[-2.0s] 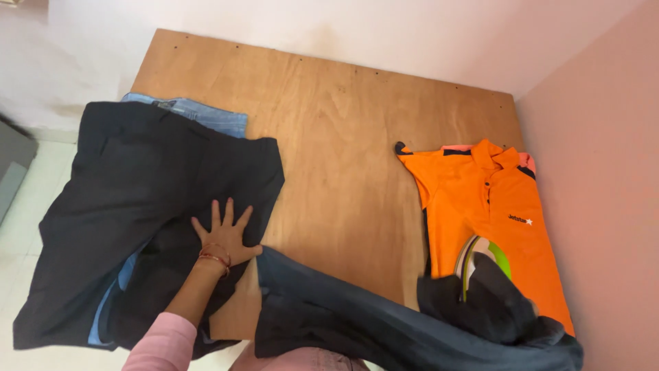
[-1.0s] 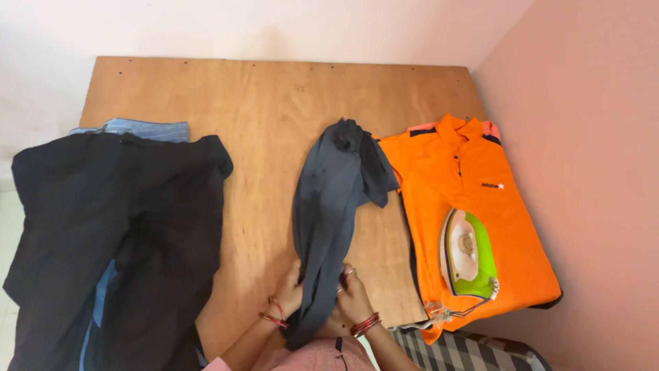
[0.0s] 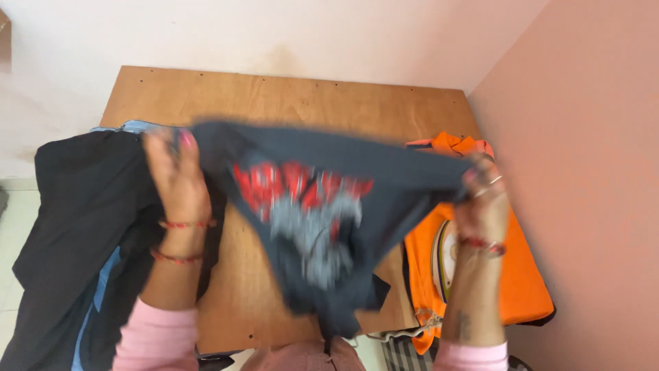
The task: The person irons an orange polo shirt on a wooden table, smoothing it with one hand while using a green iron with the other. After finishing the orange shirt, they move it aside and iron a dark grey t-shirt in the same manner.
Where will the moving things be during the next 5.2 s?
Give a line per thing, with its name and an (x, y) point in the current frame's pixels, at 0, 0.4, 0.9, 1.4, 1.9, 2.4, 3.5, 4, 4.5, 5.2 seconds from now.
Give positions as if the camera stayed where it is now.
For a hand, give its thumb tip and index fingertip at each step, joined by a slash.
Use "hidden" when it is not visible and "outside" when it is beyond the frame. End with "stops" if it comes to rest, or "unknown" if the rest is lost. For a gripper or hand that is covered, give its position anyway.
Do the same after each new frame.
dark grey printed t-shirt: (324, 201) (307, 144) (315, 198) stops
green and white iron: (446, 258) (446, 258) (446, 258) (446, 258) (446, 258) (445, 259) (353, 226) (371, 261) (322, 257) (269, 258)
left hand: (188, 130)/(175, 125) (124, 179)/(115, 176) (232, 277)/(222, 264) (240, 282)/(231, 257) (289, 285)/(269, 250) (312, 314)/(308, 270) (311, 268)/(290, 236) (252, 219)/(233, 205) (257, 206)/(242, 185) (226, 205)/(218, 201)
right hand: (464, 170)/(476, 147) (514, 174)/(530, 151) (409, 270)/(414, 254) (395, 270)/(408, 250) (466, 256)/(499, 251) (451, 271)/(460, 254) (358, 233)/(373, 206) (383, 273)/(399, 243) (329, 266)/(334, 231) (273, 267)/(273, 231)

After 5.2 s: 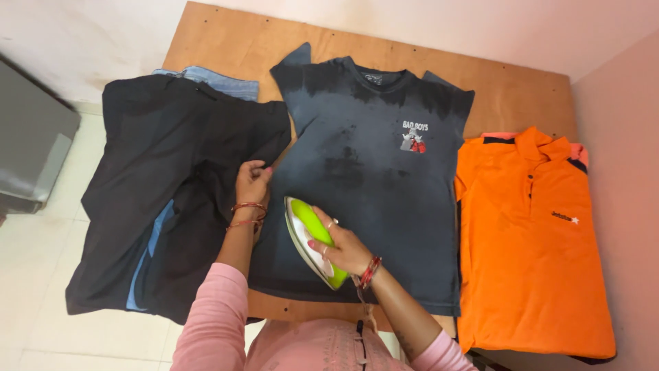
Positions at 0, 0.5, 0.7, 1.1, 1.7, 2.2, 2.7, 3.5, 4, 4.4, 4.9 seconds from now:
dark grey printed t-shirt: (362, 185) (362, 185) (362, 185) (362, 185) (357, 188) (350, 193) (346, 191) (346, 213) (346, 219) (344, 219) (360, 218)
green and white iron: (316, 242) (313, 262) (351, 239) (382, 278) (418, 256) (391, 224) (425, 192) (413, 244) (400, 195) (367, 217) (340, 226)
left hand: (270, 168)/(263, 162) (285, 185)/(291, 180) (311, 213)/(298, 188) (317, 219)/(303, 184) (337, 290)/(344, 286) (346, 305)/(341, 292) (352, 297)/(341, 288) (365, 304)/(371, 300) (364, 306)/(364, 296) (311, 242)/(300, 226) (318, 259)/(304, 263)
right hand: (312, 244)/(317, 207) (316, 270)/(311, 228) (351, 240)/(350, 202) (382, 278)/(391, 240) (420, 250)/(436, 223) (391, 214)/(406, 189) (429, 178)/(446, 164) (415, 244)/(433, 220) (397, 180)/(411, 165) (362, 208)/(373, 183) (335, 222)/(344, 189)

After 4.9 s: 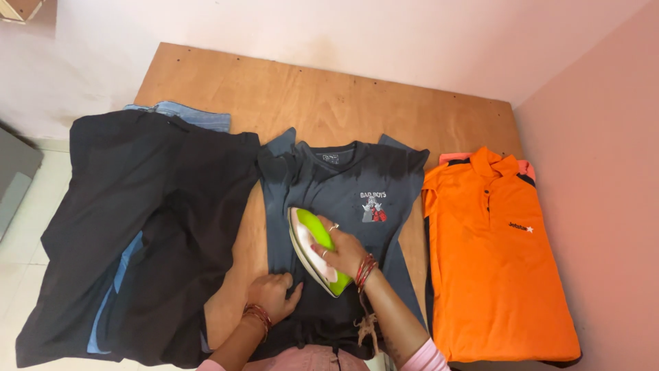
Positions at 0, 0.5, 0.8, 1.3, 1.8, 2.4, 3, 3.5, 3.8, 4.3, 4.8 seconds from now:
dark grey printed t-shirt: (338, 242) (332, 246) (334, 247) (326, 268) (330, 270) (326, 284) (334, 284) (334, 262) (337, 269) stops
green and white iron: (319, 250) (384, 225) (377, 262) (369, 277) (371, 265) (390, 303) (391, 296) (391, 296) (389, 298) (384, 293) (383, 278)
left hand: (300, 285)/(286, 290) (304, 279)/(290, 280) (309, 223)/(294, 196) (297, 295)/(285, 297) (322, 232)/(308, 212) (297, 263)/(283, 252) (384, 188)/(379, 184) (331, 223)/(309, 191) (335, 234)/(322, 199) (402, 193)/(394, 170) (427, 161)/(422, 151)
right hand: (315, 247)/(322, 214) (384, 212)/(397, 197) (375, 253)/(384, 232) (365, 272)/(374, 247) (367, 255)/(376, 238) (391, 295)/(398, 275) (392, 293)/(405, 271) (391, 290)/(404, 270) (388, 289)/(399, 269) (381, 287)/(391, 264) (375, 288)/(390, 262)

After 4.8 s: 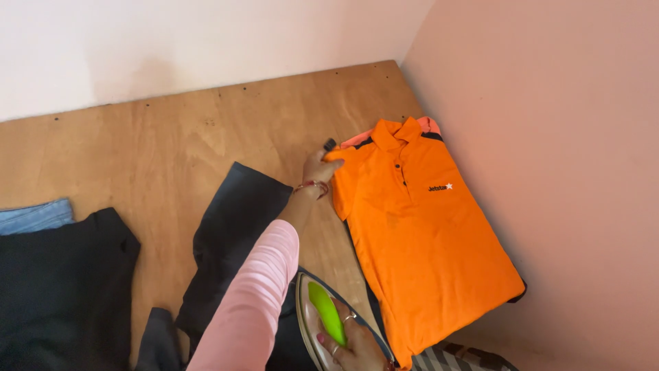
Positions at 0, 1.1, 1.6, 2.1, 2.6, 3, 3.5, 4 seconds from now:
dark grey printed t-shirt: (237, 258) (237, 258) outside (255, 370) (260, 364) (273, 351) (278, 319) (279, 319)
green and white iron: (327, 319) (325, 324) (279, 267) (233, 292) (275, 268) (361, 288) (377, 310) (377, 308)
left hand: (341, 163)/(334, 152) (262, 333)/(241, 291) (257, 355)/(242, 364) (259, 347)/(242, 357) (254, 335)/(239, 347) (244, 308)/(207, 297) (307, 223)/(291, 182) (275, 353)/(265, 325)
right hand: (321, 336)/(331, 297) (324, 323)/(327, 306) (265, 256)/(274, 252) (214, 290)/(224, 272) (260, 266)/(264, 255) (350, 283)/(355, 279) (365, 299)/(372, 300) (365, 296)/(371, 300)

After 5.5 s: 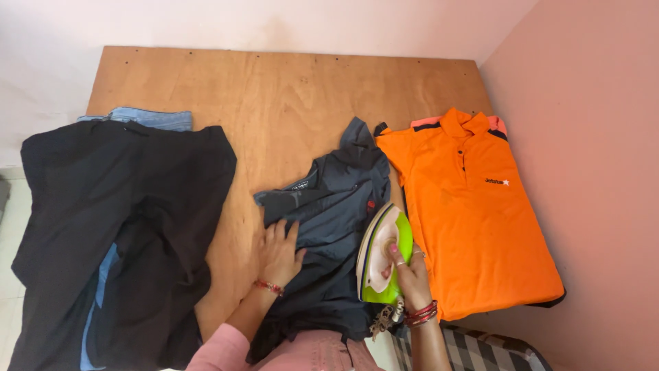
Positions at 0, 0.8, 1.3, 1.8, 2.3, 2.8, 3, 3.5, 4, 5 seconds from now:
dark grey printed t-shirt: (324, 242) (321, 248) (317, 240) (319, 244) (313, 270) (286, 266) (284, 271) (306, 54) (282, 161) (250, 165)
green and white iron: (384, 254) (350, 219) (398, 243) (407, 242) (402, 238) stops
left hand: (302, 250)/(297, 219) (310, 275)/(308, 263) (278, 214)/(260, 189) (281, 226)/(273, 209) (258, 280)/(252, 273) (137, 255)/(137, 244) (113, 240)/(121, 225) (132, 163)/(143, 156) (143, 211)/(163, 200) (281, 264)/(278, 252)
right hand: (391, 245)/(391, 247) (348, 202)/(354, 207) (394, 231)/(404, 230) (406, 230)/(411, 229) (333, 217)/(357, 192) (389, 213)/(388, 202) (455, 213)/(450, 201) (620, 55)/(610, 36) (369, 265)/(368, 261) (365, 260)/(362, 236)

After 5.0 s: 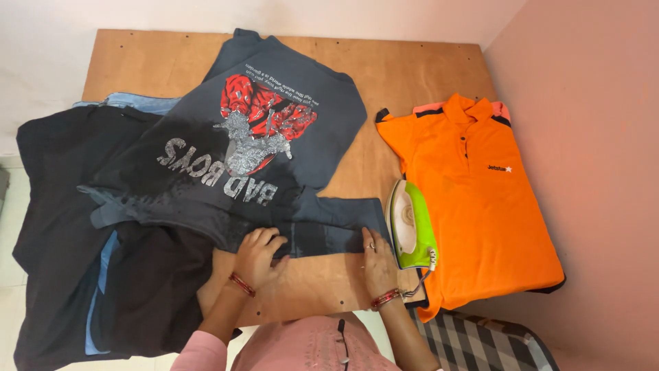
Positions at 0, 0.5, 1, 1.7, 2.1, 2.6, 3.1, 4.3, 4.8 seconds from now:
green and white iron: (411, 225) (412, 225) (405, 231) (354, 235) (330, 241) (319, 249) (340, 249) (331, 255) (365, 248)
left hand: (284, 256)/(281, 244) (314, 255)/(308, 235) (328, 265)/(320, 221) (306, 267)/(289, 228) (294, 260)/(283, 230) (291, 262)/(272, 226) (290, 261)/(274, 228) (291, 261)/(276, 229) (298, 264)/(278, 227)
right hand: (370, 253)/(367, 228) (420, 239)/(451, 216) (406, 241)/(428, 211) (357, 250)/(367, 214) (338, 253)/(340, 216) (334, 263)/(328, 228) (346, 266)/(356, 227) (339, 274)/(350, 240) (373, 265)/(389, 237)

